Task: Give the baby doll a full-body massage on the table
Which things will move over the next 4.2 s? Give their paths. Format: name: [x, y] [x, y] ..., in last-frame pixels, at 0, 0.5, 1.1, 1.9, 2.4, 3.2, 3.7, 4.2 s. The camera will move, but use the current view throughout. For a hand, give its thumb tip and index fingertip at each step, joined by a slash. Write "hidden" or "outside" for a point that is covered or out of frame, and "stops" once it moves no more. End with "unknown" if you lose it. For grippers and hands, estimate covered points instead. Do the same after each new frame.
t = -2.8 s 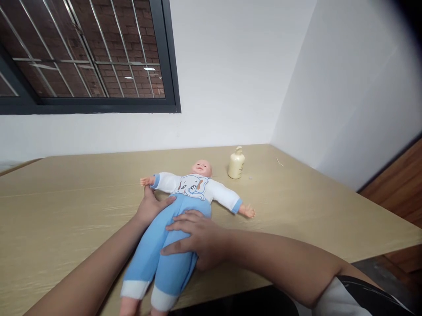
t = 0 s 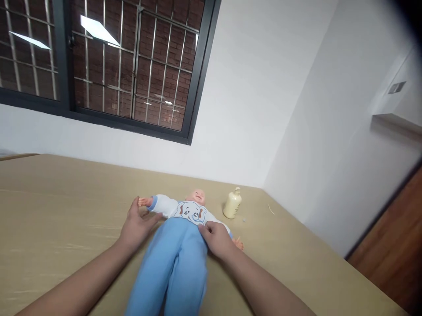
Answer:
baby doll in blue overalls: [185, 231] [185, 231] [183, 231] [169, 233] [170, 227] [180, 238] [179, 242] [177, 245]
left hand: [161, 211]/[140, 197] [155, 214]/[153, 207] [172, 236]/[172, 211] unknown
right hand: [201, 224]/[210, 237] [202, 222]/[208, 239] [196, 230]/[199, 215] [199, 235]/[176, 241] [194, 235]/[185, 225] [193, 241]/[194, 223] [194, 235]/[203, 238] [187, 243]/[181, 240]

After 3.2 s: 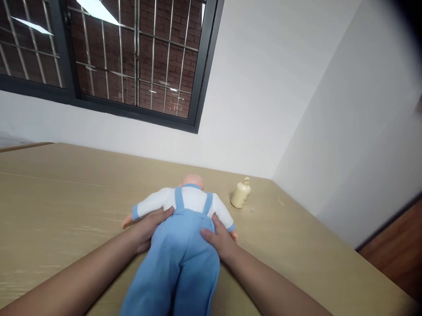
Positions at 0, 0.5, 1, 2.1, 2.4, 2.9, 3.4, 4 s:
left hand: [173, 208]/[181, 211] [179, 214]/[168, 220] [189, 233]/[190, 228] [190, 212]/[185, 221] [189, 215]/[192, 211] [190, 215]/[193, 209] [192, 212]/[191, 211] [192, 213]/[194, 206]
right hand: [201, 230]/[202, 212] [202, 223]/[211, 227] [195, 231]/[189, 228] [194, 218]/[196, 223] [196, 219]/[194, 215] [196, 215]/[193, 212] [197, 214]/[193, 213] [198, 213]/[194, 207]

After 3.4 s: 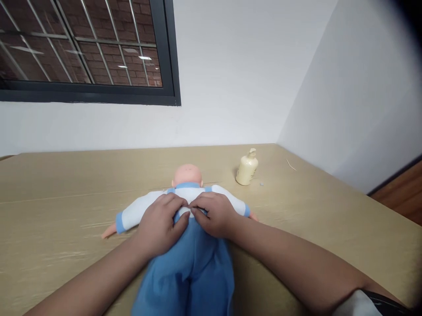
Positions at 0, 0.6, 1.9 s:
left hand: [188, 210]/[188, 208] [189, 211]/[190, 200] [183, 208]/[184, 192]
right hand: [195, 210]/[191, 210] [197, 208]/[191, 201] [196, 208]/[195, 193]

